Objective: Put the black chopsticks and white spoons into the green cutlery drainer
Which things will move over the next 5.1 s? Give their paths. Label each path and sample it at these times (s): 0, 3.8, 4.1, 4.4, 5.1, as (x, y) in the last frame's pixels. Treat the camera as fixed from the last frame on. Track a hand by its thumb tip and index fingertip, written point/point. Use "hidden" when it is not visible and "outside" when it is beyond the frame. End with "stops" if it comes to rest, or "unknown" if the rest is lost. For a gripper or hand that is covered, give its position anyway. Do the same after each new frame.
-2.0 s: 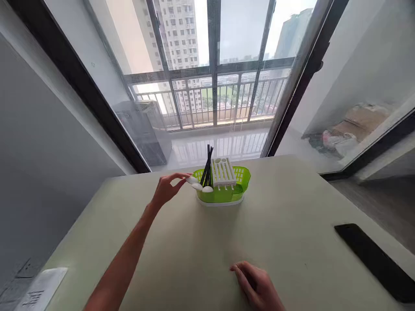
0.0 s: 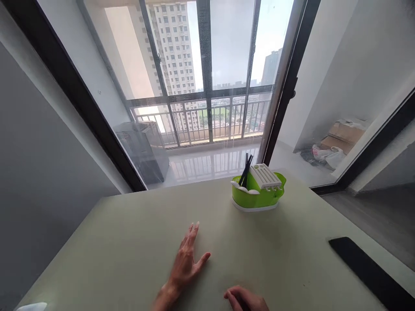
green cutlery drainer: (259, 190) (255, 191) (253, 194) (240, 201) (209, 216)
left hand: (206, 250)/(198, 224) (192, 241)/(198, 226) (192, 241)/(197, 226) (192, 241)/(197, 224) (186, 236)/(189, 218)

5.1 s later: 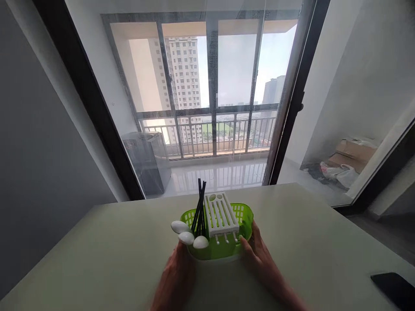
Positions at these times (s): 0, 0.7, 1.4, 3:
bunch of black chopsticks: (200, 210) (200, 210) (197, 213) (116, 259)
left hand: (188, 255)/(192, 232) (186, 253)/(190, 242) (210, 197)/(206, 192) (122, 214)/(111, 217)
right hand: (242, 238)/(249, 216) (242, 242)/(246, 218) (241, 241)/(243, 220) (242, 242)/(241, 221)

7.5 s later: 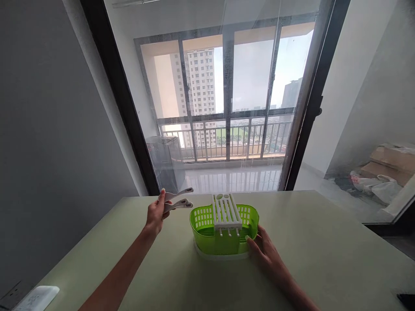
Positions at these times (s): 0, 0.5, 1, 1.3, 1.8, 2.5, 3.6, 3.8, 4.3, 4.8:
green cutlery drainer: (224, 228) (223, 228) (222, 227) (222, 227) (222, 227) (225, 228) (178, 207) (172, 207) (166, 208) (165, 207)
bunch of white spoons: (175, 200) (150, 276) (145, 280) (144, 280) (143, 279) (151, 267) stops
left hand: (166, 188)/(169, 203) (167, 241)/(155, 252) (173, 254)/(154, 254) (171, 248)/(158, 253) (167, 249)/(163, 246) (221, 215)/(223, 200) (181, 202)/(184, 194) (170, 201)/(174, 188) (164, 203)/(169, 190) (231, 253)/(230, 263)
right hand: (250, 239)/(249, 223) (250, 239)/(250, 223) (250, 238)/(248, 221) (250, 238)/(248, 220) (250, 238)/(248, 221) (255, 236)/(250, 219) (254, 236)/(250, 223) (253, 236)/(250, 225) (252, 239)/(248, 231) (249, 242)/(245, 239)

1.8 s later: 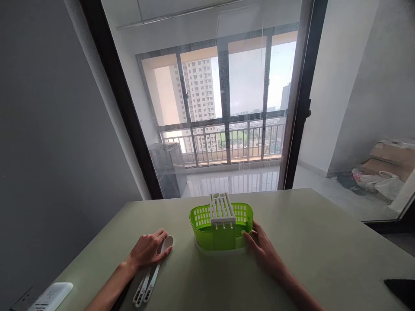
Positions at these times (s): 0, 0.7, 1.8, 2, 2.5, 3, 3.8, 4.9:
green cutlery drainer: (222, 226) (224, 226) (180, 208) (174, 208) (169, 209) stops
bunch of white spoons: (149, 276) (156, 265) stops
left hand: (170, 246)/(166, 244) (216, 211)/(218, 197) (182, 202)/(184, 195) (172, 201)/(175, 189) (167, 204)/(170, 192) (229, 247)/(228, 257) (233, 254)/(229, 270) (234, 258)/(230, 270)
right hand: (246, 233)/(245, 218) (251, 231)/(246, 217) (250, 231)/(248, 221) (250, 232)/(247, 222) (248, 235)/(246, 228) (246, 237)/(243, 235) (246, 239)/(242, 241) (244, 240)/(240, 241)

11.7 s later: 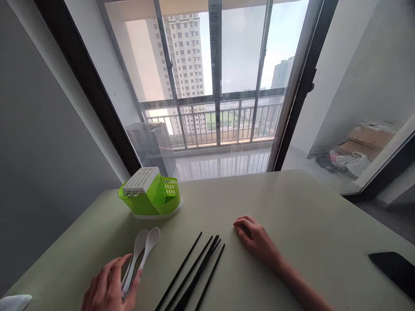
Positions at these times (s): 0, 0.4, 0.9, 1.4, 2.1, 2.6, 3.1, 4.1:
green cutlery drainer: (150, 195) (150, 195) (150, 195) (150, 195) (150, 195) (150, 195) (150, 195) (161, 195)
bunch of white spoons: (140, 257) (141, 256) (144, 253) (149, 247) (228, 253) (239, 270) (243, 278) (239, 282)
right hand: (238, 227)/(233, 228) (238, 228)/(233, 228) (238, 228)/(234, 229) (238, 228)/(233, 229) (248, 215)/(237, 214) (248, 215)/(237, 215) stops

